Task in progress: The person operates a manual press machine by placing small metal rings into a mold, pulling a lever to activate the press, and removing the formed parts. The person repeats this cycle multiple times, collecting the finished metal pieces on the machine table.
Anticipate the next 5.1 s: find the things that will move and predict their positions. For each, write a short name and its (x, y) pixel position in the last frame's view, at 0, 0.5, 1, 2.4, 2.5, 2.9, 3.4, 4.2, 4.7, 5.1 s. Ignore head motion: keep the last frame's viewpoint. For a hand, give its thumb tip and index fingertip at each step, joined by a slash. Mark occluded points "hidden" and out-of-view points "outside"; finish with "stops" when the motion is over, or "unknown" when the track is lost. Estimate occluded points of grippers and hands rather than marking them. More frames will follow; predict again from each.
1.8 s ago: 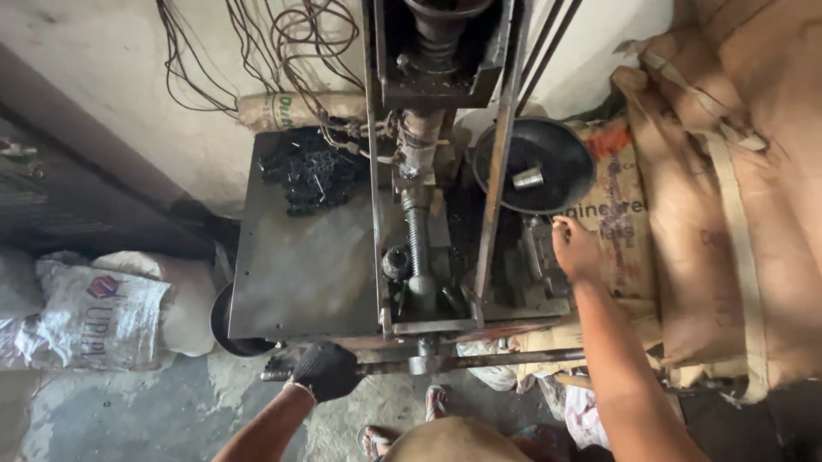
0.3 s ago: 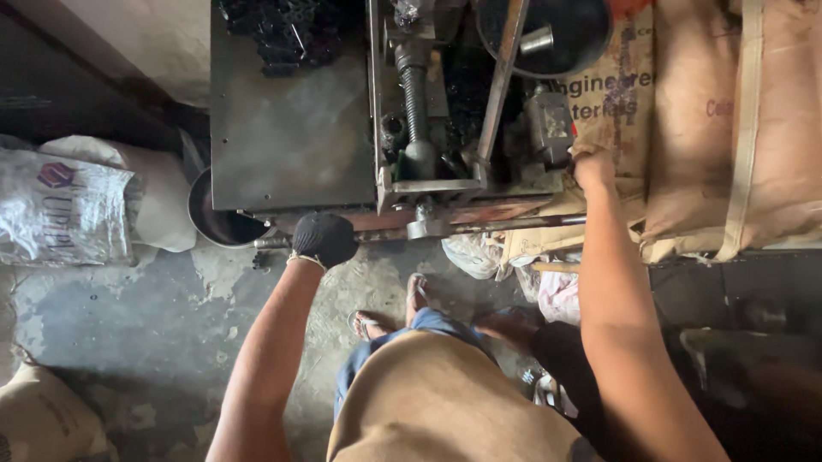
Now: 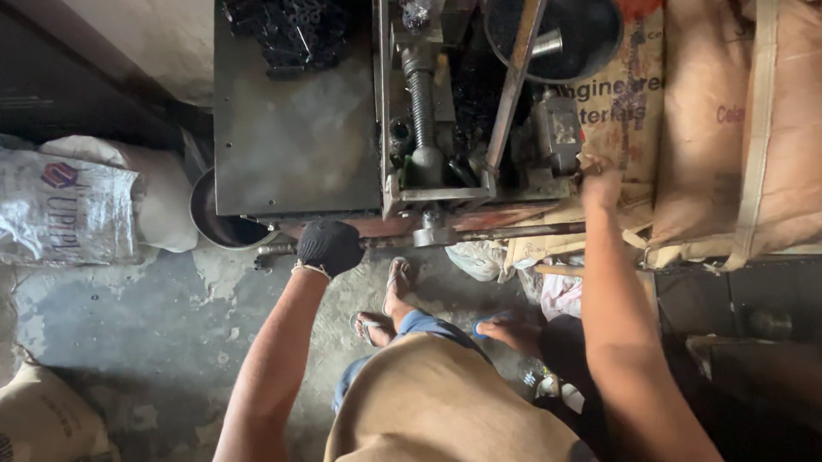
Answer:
long steel screw handle bar: (430, 237) (435, 247) (451, 257) (535, 254) (517, 262) (507, 249) (480, 247) (490, 251) stops
metal mold upper block: (416, 38) (416, 38) (416, 38) (416, 38) (416, 38) (416, 38) (416, 38) (389, 55) (298, 141) (295, 163)
metal mold plate with round cavities: hidden hidden hidden hidden hidden hidden hidden hidden (311, 149) (305, 174)
left hand: (361, 248)/(349, 247) (322, 250)/(309, 249) (321, 262)/(310, 261) (279, 212)/(283, 200) (279, 214)/(284, 202) (273, 220)/(281, 208) (322, 169)/(328, 158) (375, 45)/(359, 30) (290, 150)/(262, 115) (296, 179)/(261, 116)
right hand: (592, 163)/(589, 150) (598, 173)/(589, 171) (619, 183)/(605, 194) (338, 252)/(347, 242) (381, 248)/(387, 244) (590, 197)/(581, 193) (567, 123)/(568, 120) (464, 56)/(464, 57) (413, 158)/(417, 149) (415, 150)/(421, 146)

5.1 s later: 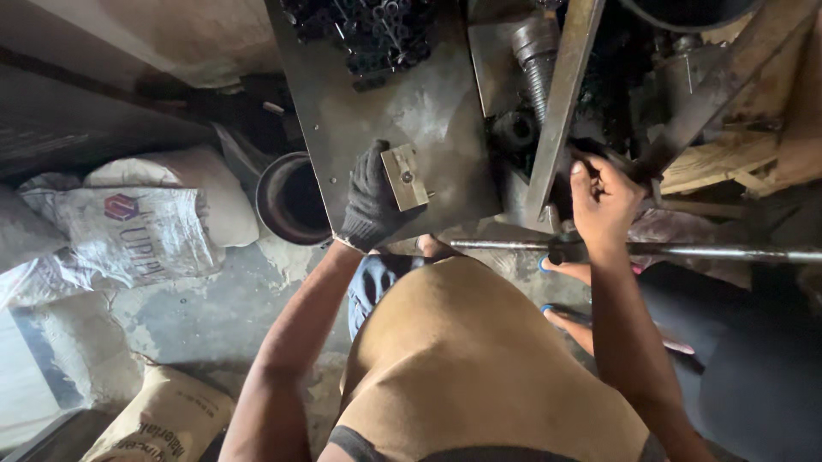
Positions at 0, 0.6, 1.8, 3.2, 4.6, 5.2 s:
metal mold upper block: (405, 177) (446, 171) (383, 185) (375, 199) (394, 193) (473, 65)
metal mold plate with round cavities: (414, 185) (447, 181) (420, 172) (420, 172) (410, 195) (484, 70)
left hand: (422, 204)/(379, 146) (453, 194)/(428, 126) (408, 211)/(369, 146) (393, 232)/(354, 176) (404, 226)/(372, 181) (481, 86)/(448, 63)
right hand: (577, 164)/(582, 157) (580, 160)/(584, 156) (527, 197)/(527, 190) (425, 22)/(424, 9) (426, 214)/(427, 170) (579, 164)/(591, 144)

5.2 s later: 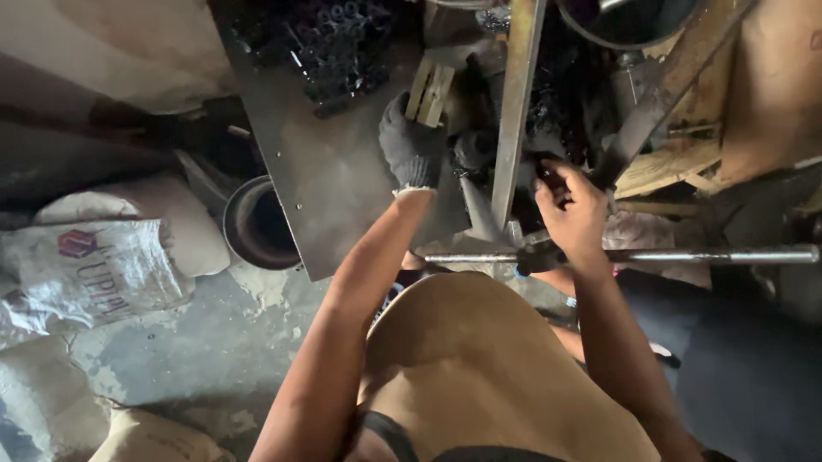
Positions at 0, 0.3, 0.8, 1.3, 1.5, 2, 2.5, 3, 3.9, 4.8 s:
long steel screw handle bar: (622, 257) (622, 257) (622, 257) (622, 257) (622, 257) (597, 242) (528, 244) (623, 227) (521, 252) (504, 247)
metal mold upper block: (430, 92) (440, 54) (444, 43) (440, 22) (470, 40) stops
metal mold plate with round cavities: (442, 96) (449, 63) (445, 60) hidden hidden hidden hidden hidden hidden hidden
red-tipped control lever: hidden hidden hidden hidden hidden (698, 90) hidden hidden hidden (737, 124)
left hand: (440, 112)/(406, 93) (439, 94)/(405, 62) (438, 69)/(428, 53) (456, 56)/(445, 55) (453, 58)/(448, 46) (372, 219)/(367, 197) (368, 247)/(368, 229) (463, 278)/(462, 251) (424, 303)/(398, 299) (447, 280)/(442, 279)
right hand: (539, 183)/(548, 163) (536, 184)/(543, 170) (533, 179)/(542, 175) (553, 172)/(558, 179) (557, 166)/(559, 168) (614, 265)/(634, 258) (469, 281)/(456, 270) (774, 206)/(772, 203) (674, 183)/(654, 183) (686, 124)/(693, 104)

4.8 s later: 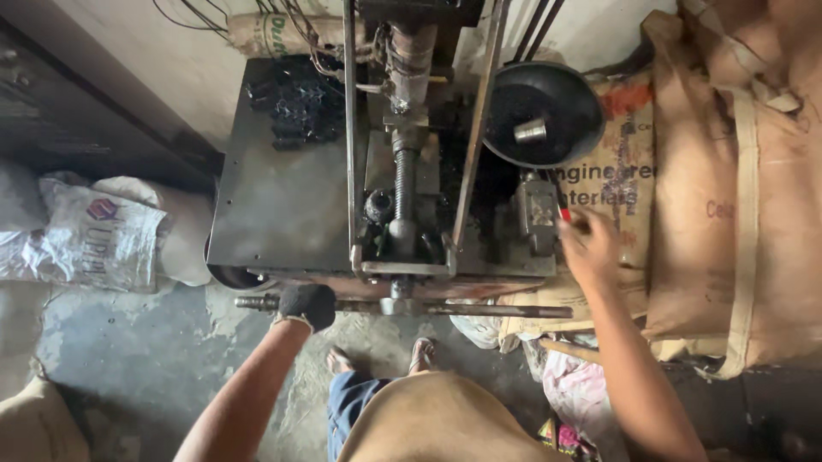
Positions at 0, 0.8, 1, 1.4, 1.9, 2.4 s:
red-tipped control lever: (565, 214) (549, 188) (553, 189) stops
left hand: (327, 304)/(326, 305) (345, 322)/(333, 318) stops
right hand: (560, 225)/(571, 211) (545, 185)/(548, 177) (544, 182)/(548, 176) (546, 178)/(550, 175) stops

